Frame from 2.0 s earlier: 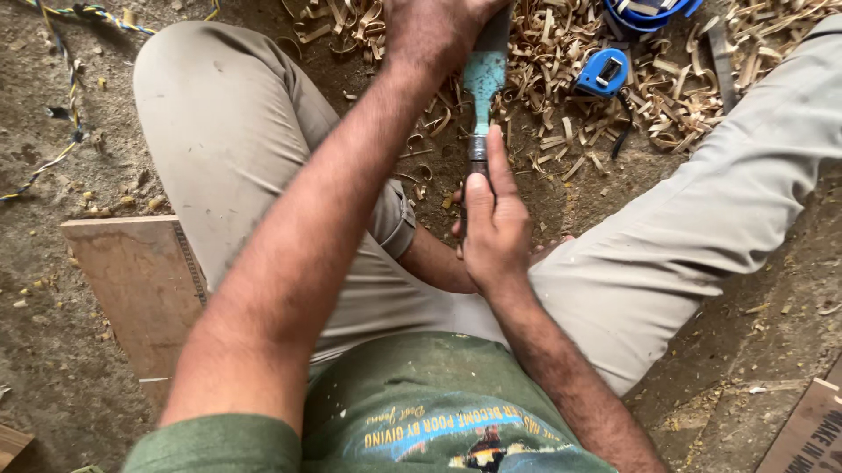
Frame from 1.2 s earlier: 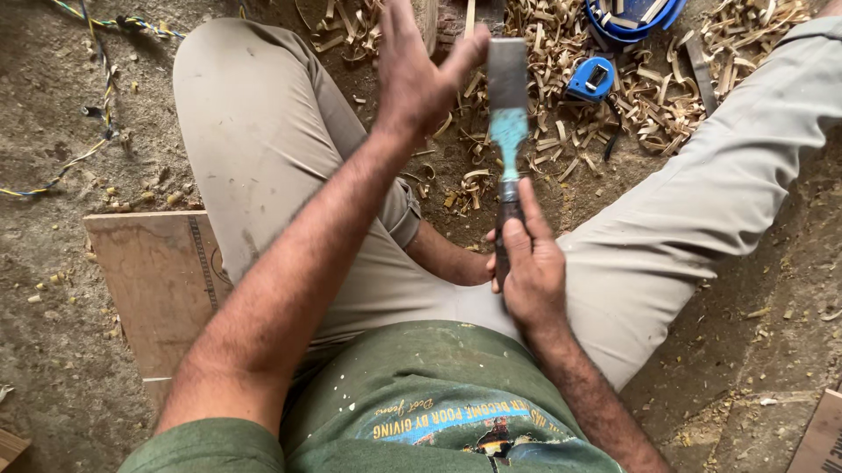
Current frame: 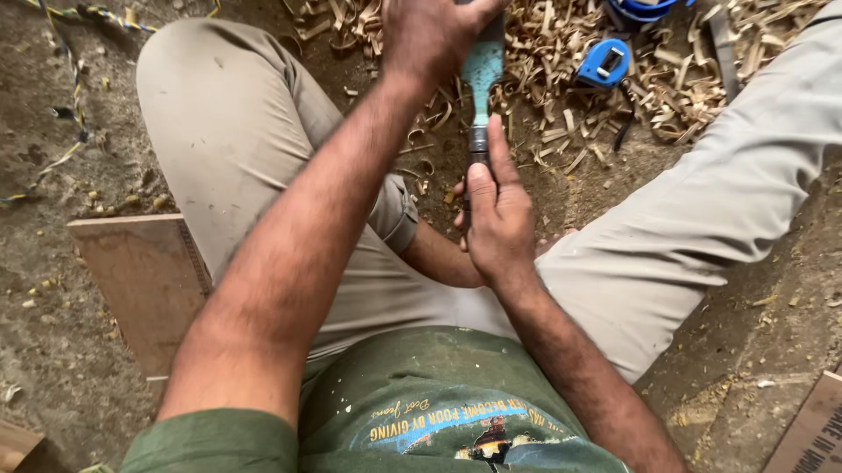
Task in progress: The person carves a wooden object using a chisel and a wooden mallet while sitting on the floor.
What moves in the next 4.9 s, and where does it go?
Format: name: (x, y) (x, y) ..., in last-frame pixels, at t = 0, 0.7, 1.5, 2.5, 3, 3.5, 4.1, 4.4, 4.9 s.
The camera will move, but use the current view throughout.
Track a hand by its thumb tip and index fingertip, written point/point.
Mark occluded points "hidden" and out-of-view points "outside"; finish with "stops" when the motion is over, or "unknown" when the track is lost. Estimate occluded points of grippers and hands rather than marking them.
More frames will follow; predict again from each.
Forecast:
wide chisel with teal blade and dark handle: (480, 108) (553, 162) (543, 158) (481, 166) (481, 155) (483, 114) (537, 185) (533, 187) (491, 198)
left hand: (519, 12)/outside (478, 13)/(454, 17) (475, 9)/(457, 25) (494, 66)/outside (508, 55)/outside (480, 6)/outside (469, 33)/(453, 28) (459, 35)/(449, 38) (463, 36)/(418, 11)
right hand: (478, 177)/(497, 129) (555, 212)/(564, 177) (545, 212)/(555, 173) (489, 234)/(499, 187) (480, 226)/(494, 177) (489, 178)/(499, 133) (550, 231)/(548, 195) (547, 233)/(545, 197) (503, 260)/(508, 213)

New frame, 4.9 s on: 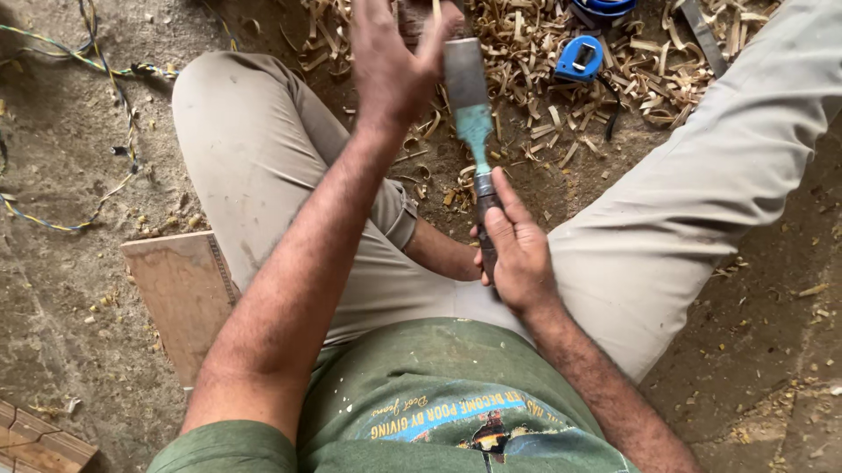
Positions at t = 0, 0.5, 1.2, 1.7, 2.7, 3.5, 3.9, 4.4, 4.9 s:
wide chisel with teal blade and dark handle: (479, 155) (466, 151) (462, 146) (456, 113) (528, 100) (525, 101) (536, 91) (549, 90) (531, 110)
small wooden peg: (435, 9) (435, 9) (435, 9) (438, 10) (442, 11) (441, 34) (435, 27) (429, 20) (434, 15)
left hand: (441, 10)/outside (480, 57)/outside (483, 42)/(418, 4) unknown
right hand: (495, 213)/(500, 171) (481, 213)/(486, 170) (471, 204)/(481, 161) (464, 167)/(475, 124) (520, 144)/(546, 118) (509, 150)/(545, 116) (524, 137)/(547, 110) (534, 134)/(557, 105) (512, 169)/(522, 144)

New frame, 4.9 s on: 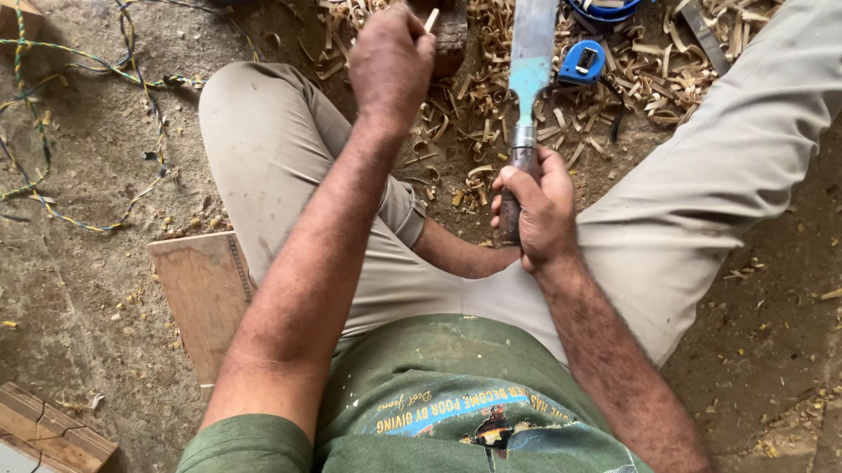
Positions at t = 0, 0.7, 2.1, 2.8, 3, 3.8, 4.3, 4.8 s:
wide chisel with teal blade and dark handle: (526, 113) (502, 138) (462, 150) (449, 172) (456, 170) (457, 161) (459, 147) (443, 173)
small wooden peg: (430, 21) hidden hidden (424, 41) stops
left hand: (424, 32)/(414, 36) (430, 18)/(411, 37) (479, 43)/(426, 19) (451, 64)/(368, 24) (467, 66)/(377, 18) (475, 50)/(391, 9) (453, 30)/(413, 19) (437, 67)/(351, 28)
right hand: (508, 171)/(518, 147) (502, 196)/(510, 163) (470, 207)/(481, 161) (466, 231)/(471, 183) (472, 229)/(478, 183) (469, 217)/(479, 170) (471, 200)/(475, 152) (460, 229)/(462, 183)

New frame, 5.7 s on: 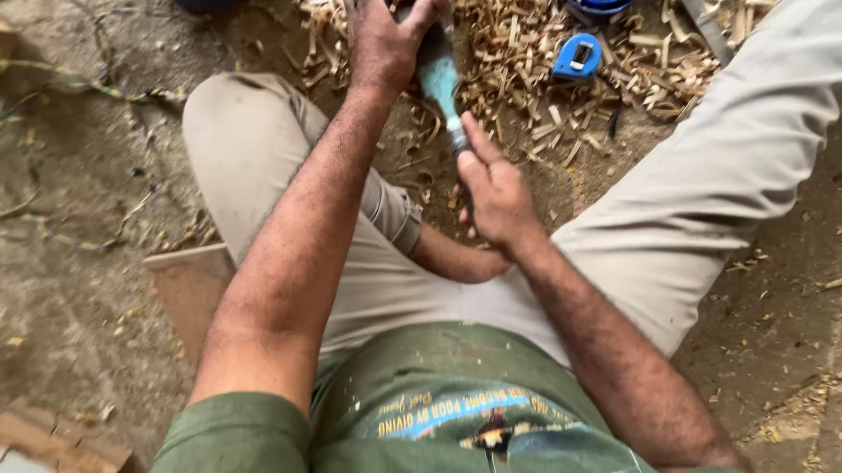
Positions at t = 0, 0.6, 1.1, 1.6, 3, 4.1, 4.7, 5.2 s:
wide chisel with teal blade and dark handle: (450, 113) (546, 75) (526, 83) (513, 87) (505, 72) (499, 136) (501, 83) (491, 111)
left hand: (423, 3)/outside (448, 15)/outside (442, 22)/(441, 5) outside (489, 119)/(494, 90) (504, 267)/(460, 174) (484, 265)/(428, 166) (475, 182)/(465, 139)
right hand: (464, 165)/(468, 123) (537, 133)/(561, 109) (519, 148)/(549, 111) (515, 142)/(551, 112) (489, 116)/(524, 85) (500, 164)/(535, 143) (503, 116)/(538, 90) (566, 64)/(584, 47)

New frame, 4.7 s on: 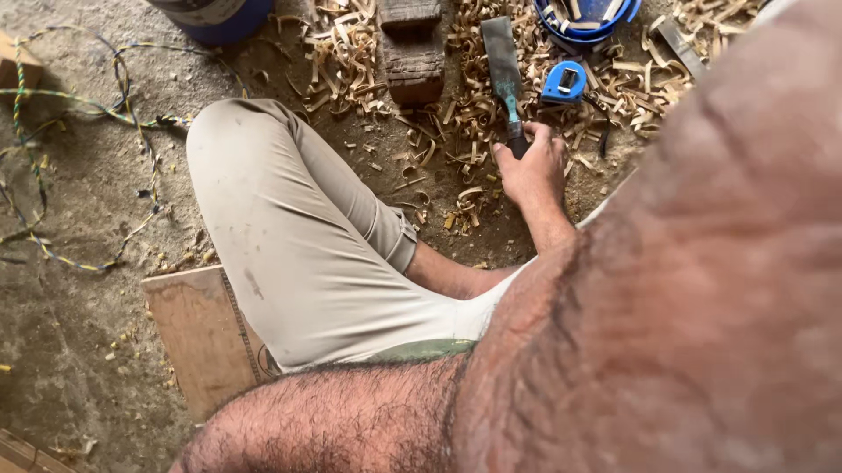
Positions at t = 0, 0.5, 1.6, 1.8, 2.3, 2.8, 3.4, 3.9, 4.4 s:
wide chisel with teal blade and dark handle: (512, 108) (508, 128) (508, 128) (508, 128) (508, 128) (508, 128) (525, 152) (547, 131) (515, 184)
small wooden peg: hidden hidden hidden outside (496, 126) (513, 176) (478, 104) (458, 63) (469, 65)
left hand: (553, 251)/(515, 125) (501, 188)/(494, 144) (476, 203)/(473, 193) (476, 204)/(475, 194) (493, 159)/(499, 142) (495, 179)/(493, 165) (445, 110)/(441, 110) (452, 74)/(436, 80) (448, 66)/(434, 89)
right hand: (500, 147)/(534, 127) (568, 103)/(584, 90) (574, 9)/(580, 6) (570, 7)/(571, 5) (506, 174)/(487, 184) (519, 179)/(500, 193) (517, 186)/(546, 163) (538, 179)/(552, 166) (519, 239)/(519, 207)

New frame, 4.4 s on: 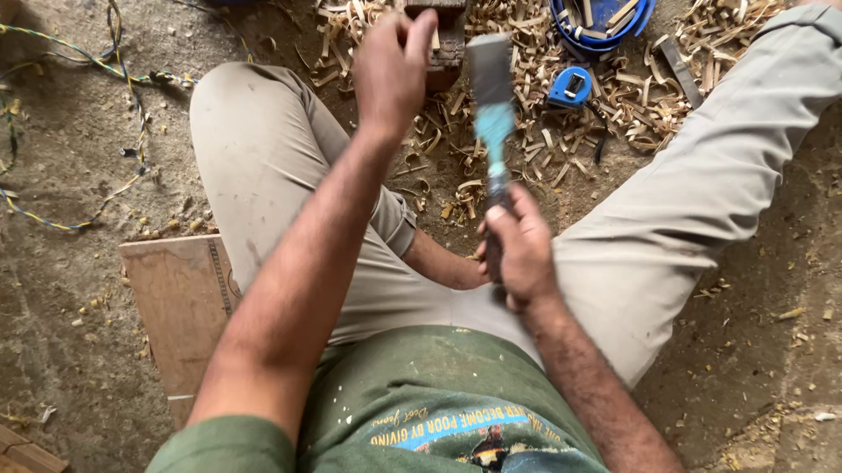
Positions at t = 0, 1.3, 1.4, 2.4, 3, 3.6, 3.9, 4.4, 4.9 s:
wide chisel with teal blade and dark handle: (495, 155) (452, 169) (451, 169) (450, 160) (440, 140) (478, 158) (490, 177) (481, 188) (459, 180)
small wooden peg: (434, 35) (412, 57) stops
left hand: (432, 26)/(420, 52) (448, 99)/(447, 109) (447, 100)/(448, 109) (461, 90)/(386, 47) (472, 53)/(415, 17) (400, 38)/(389, 42) (398, 123)/(381, 65) (423, 102)/(388, 46) (453, 99)/(391, 53)
right hand: (499, 210)/(503, 177) (459, 233)/(472, 192) (458, 231)/(472, 191) (450, 227)/(472, 186) (437, 204)/(463, 163) (481, 219)/(499, 181) (488, 234)/(506, 197) (485, 247)/(502, 207) (462, 249)/(478, 208)

